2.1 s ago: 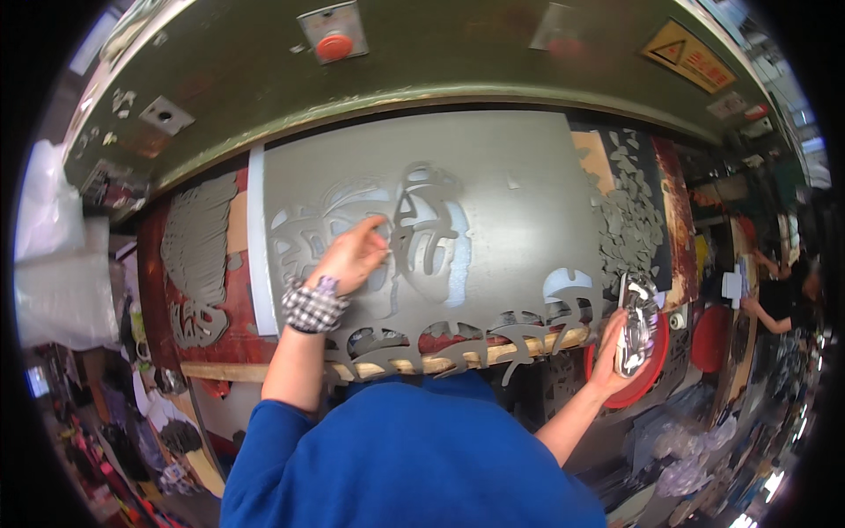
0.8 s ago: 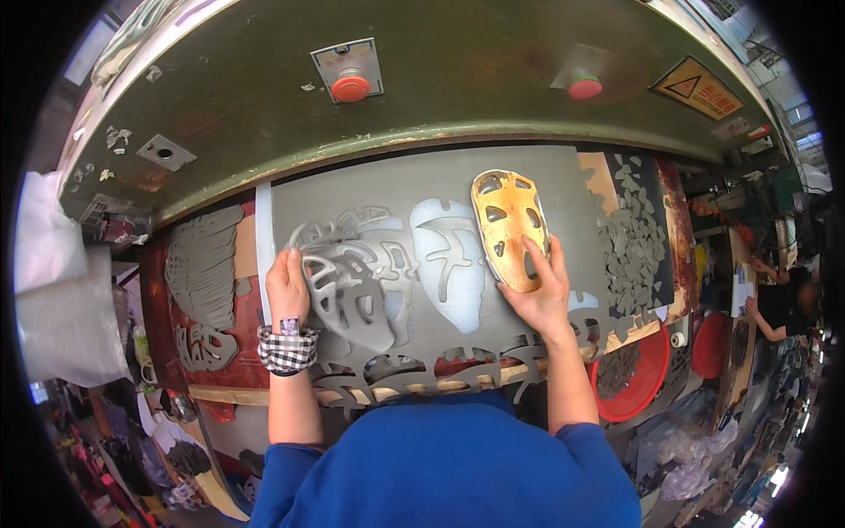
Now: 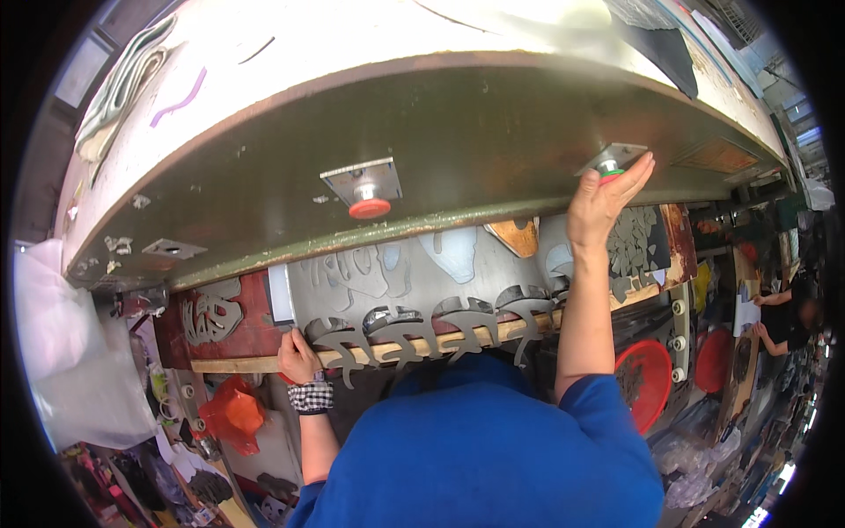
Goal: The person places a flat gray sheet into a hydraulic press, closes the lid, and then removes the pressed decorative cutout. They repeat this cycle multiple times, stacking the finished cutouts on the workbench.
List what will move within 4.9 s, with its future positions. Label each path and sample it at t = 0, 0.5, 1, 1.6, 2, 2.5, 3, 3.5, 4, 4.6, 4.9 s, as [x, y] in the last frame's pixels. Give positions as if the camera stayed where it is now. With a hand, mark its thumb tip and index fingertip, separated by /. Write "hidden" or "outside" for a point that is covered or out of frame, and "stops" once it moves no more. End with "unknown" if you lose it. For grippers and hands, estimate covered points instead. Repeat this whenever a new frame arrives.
yellow metal cutting die: [515, 232] [515, 232] [515, 232] [527, 320] [548, 327] [651, 382] [568, 306] [565, 255] stops
large gray sheet: [425, 271] [433, 266] [439, 279] [444, 328] [444, 328] [444, 328] [444, 328] [429, 300] [417, 279] [422, 252] [425, 273]
red sliding press table with cutting board: [425, 284] [432, 273] [438, 289] [445, 335] [445, 335] [445, 335] [445, 335] [431, 311] [426, 289] [447, 235] [448, 251]
gray lattice cutout: hidden hidden hidden hidden [531, 324] [363, 345] [316, 287] stops
left hand: [294, 328]/[297, 335] [286, 299]/[289, 307] [291, 349]/[300, 353] [285, 398]/[284, 391] [529, 328]/[521, 334] [332, 366]/[350, 380] [308, 376]/[302, 380] [298, 381]/[294, 382] [274, 304]/[274, 306] [263, 298]/[263, 300] [269, 327]/[264, 323]
right hand: [582, 173]/[647, 163] [585, 225]/[616, 219] [592, 284]/[609, 272] [522, 374]/[558, 324] [560, 372]/[578, 327] [660, 404]/[648, 368] [559, 350]/[589, 318] [592, 274]/[618, 246] [567, 167]/[642, 158] [573, 260]/[587, 251] [581, 322]/[602, 308]

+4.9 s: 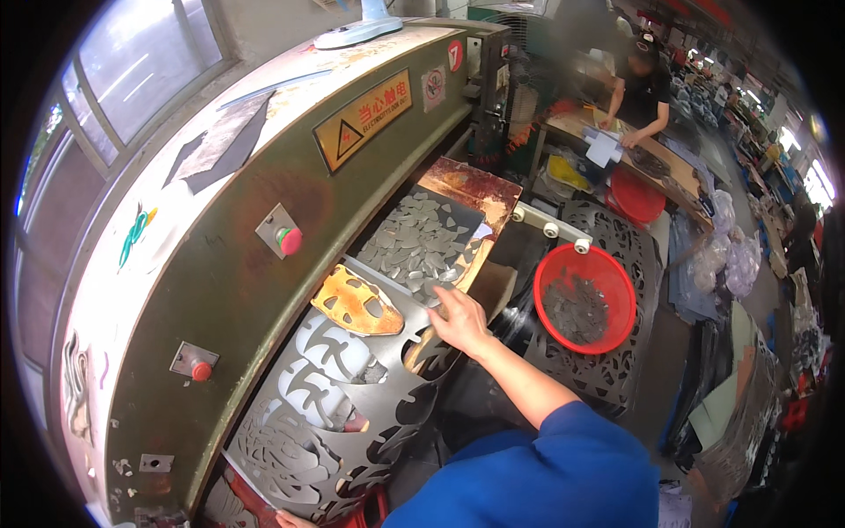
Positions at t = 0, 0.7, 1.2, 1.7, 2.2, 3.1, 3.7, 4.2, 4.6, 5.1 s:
yellow metal cutting die: [357, 302] [387, 298] [402, 263] [367, 309] stops
red sliding press table with cutting board: [350, 363] [361, 393] stops
gray lattice cutout: hidden hidden [295, 396] [320, 475] [306, 473] hidden hidden hidden hidden hidden
stack of gray lattice cutouts: [284, 455] [284, 455] [284, 455] [284, 455] [320, 466] [268, 443] [300, 491] [203, 497] outside outside
left hand: [273, 503]/[270, 504] [367, 352]/[361, 349] [271, 400]/[290, 399] [298, 483]/[311, 490] [360, 502]/[342, 474] [247, 464]/[252, 445] [341, 520]/[337, 501] [172, 519]/[176, 504] outside outside
right hand: [426, 318]/[431, 293] [420, 321]/[418, 283] [436, 284]/[430, 261] [409, 332]/[388, 297] [398, 469]/[393, 460] [382, 465]/[359, 440] [370, 505]/[367, 504] [371, 501]/[376, 501] [382, 471]/[368, 468] [363, 430]/[359, 421]

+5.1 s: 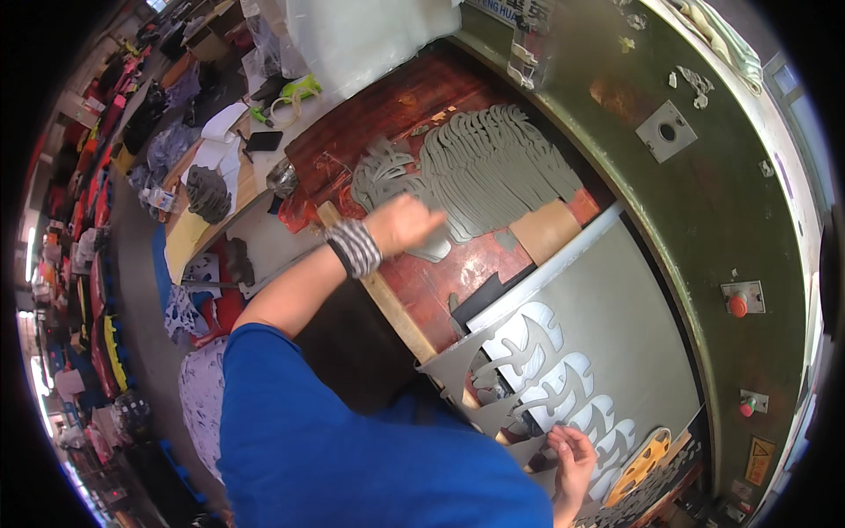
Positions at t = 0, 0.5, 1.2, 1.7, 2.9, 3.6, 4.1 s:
yellow metal cutting die: [639, 467] [639, 467] [646, 507] [656, 487] [559, 340] stops
large gray sheet: [588, 350] [590, 354] [571, 362] [587, 356] [565, 404] [573, 377] [552, 396]
red sliding press table with cutting board: [541, 310] [541, 310] [541, 310] [541, 310] [527, 354] [542, 296] [509, 310]
left hand: [423, 229]/[446, 210] [471, 354]/[483, 323] [525, 269]/[525, 243] [521, 299]/[525, 270] [470, 346]/[458, 344] [503, 331]/[490, 332] [484, 349]/[481, 333]
right hand: [560, 443]/[564, 429] [620, 484]/[636, 487] outside/[636, 506] [631, 526]/[643, 488] [684, 497]/[683, 520] [623, 482]/[621, 486] [561, 377]/[608, 366]

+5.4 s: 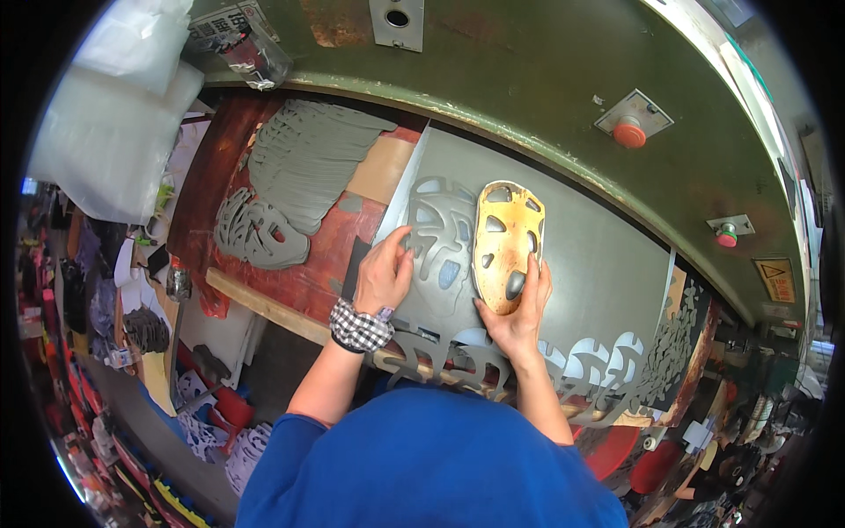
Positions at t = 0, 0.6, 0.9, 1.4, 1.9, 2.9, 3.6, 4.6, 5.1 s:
yellow metal cutting die: [508, 246] [511, 246] [511, 246] [511, 246] [511, 246] [588, 257] [563, 252] [571, 205] [574, 185]
large gray sheet: [535, 271] [532, 296] [516, 241] [510, 217] [491, 254] [543, 261] [543, 261] [543, 218] [541, 222]
red sliding press table with cutting board: [488, 271] [484, 285] [433, 204] [432, 191] [411, 230] [519, 267] [519, 267] [532, 215] [531, 222]
gray lattice cutout: [440, 238] [438, 219] [438, 219] [438, 219] [438, 219] [438, 219] hidden hidden hidden
gray lattice cutout: hidden hidden hidden hidden hidden [471, 239] [427, 228] stops
left hand: [409, 256]/[407, 229] [373, 262]/[368, 261] [419, 203]/[414, 208] [433, 185]/[426, 193] [407, 264]/[394, 269] [462, 222]/[455, 231] [370, 235]/[358, 216] [416, 143]/[410, 157] [398, 164]/[398, 177]
right hand: [479, 302]/[531, 255] [699, 305]/[727, 333] [702, 258]/[724, 272] [663, 282]/[668, 290] [558, 245]/[589, 221] [587, 305]/[609, 266] [530, 304]/[592, 263] [688, 224]/[722, 245] [670, 290]/[668, 293]

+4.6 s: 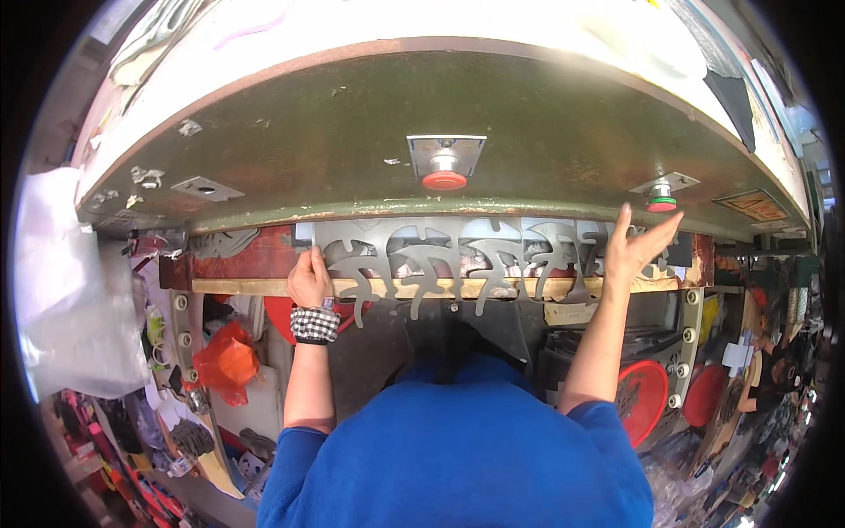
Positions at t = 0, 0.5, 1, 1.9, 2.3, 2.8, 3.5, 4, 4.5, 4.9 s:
yellow metal cutting die: [484, 237] [484, 211] [482, 265] [596, 357] [636, 393] [572, 340] [546, 242] stops
large gray sheet: [462, 257] [467, 255] [466, 302] [466, 302] [466, 302] [466, 302] [458, 274] [447, 261] [473, 254] [468, 251]
red sliding press table with cutting board: [449, 261] [454, 264] [454, 317] [454, 317] [454, 317] [454, 317] [460, 288] [451, 270] [481, 263] [495, 250]
gray lattice cutout: hidden hidden hidden [367, 341] [342, 318] [344, 261] stops
left hand: [314, 248]/[318, 258] [308, 274]/[316, 281] [304, 346]/[296, 338] [337, 359]/[358, 359] [321, 346]/[327, 356] [318, 344]/[311, 333] [317, 331]/[314, 324] [310, 264]/[308, 261] [306, 259]/[307, 261] [305, 279]/[303, 275]
right hand: [625, 209]/[676, 216] [630, 272]/[630, 273] [462, 326]/[496, 283] [589, 403]/[606, 366] [645, 419]/[633, 383] [546, 382]/[584, 358] [581, 254]/[595, 227] [635, 188]/[695, 202] [539, 270]/[586, 246] [534, 304]/[567, 282]

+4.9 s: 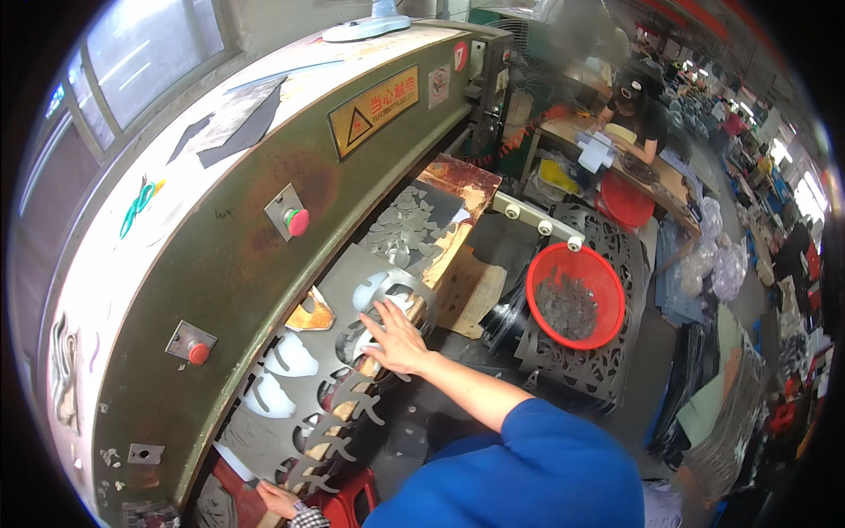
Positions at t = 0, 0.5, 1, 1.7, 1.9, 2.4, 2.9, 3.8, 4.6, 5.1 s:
yellow metal cutting die: [309, 313] [341, 333] [362, 322] [468, 242] [485, 250] [480, 247] [473, 249] [375, 290] [338, 274] hidden
large gray sheet: [317, 370] [350, 388] [350, 388] [350, 388] [350, 388] [350, 388] [350, 388] [350, 388] [315, 375] [322, 391]
red sliding press table with cutting board: [337, 350] [359, 397] [359, 397] [359, 397] [359, 397] [359, 397] [359, 397] [359, 397] [339, 376] [342, 384]
gray lattice cutout: hidden hidden [347, 339] [298, 487] [299, 487] [304, 492] [272, 464] stops
left hand: [260, 481]/[261, 481] outside [343, 339]/[351, 356] [282, 510]/[291, 507] [281, 511]/[293, 513] [288, 513]/[295, 518] [292, 430]/[266, 423] [300, 515]/[280, 512] [257, 488]/[273, 495] [226, 454]/[235, 460]
right hand: [365, 349]/[365, 313] [371, 369]/[348, 327] [393, 346]/[379, 300] [504, 235]/[473, 243] [520, 241]/[487, 244] [512, 237]/[482, 246] [509, 268]/[489, 248] [410, 329]/[390, 269] [377, 255]/[383, 232] [270, 236]/[302, 175]

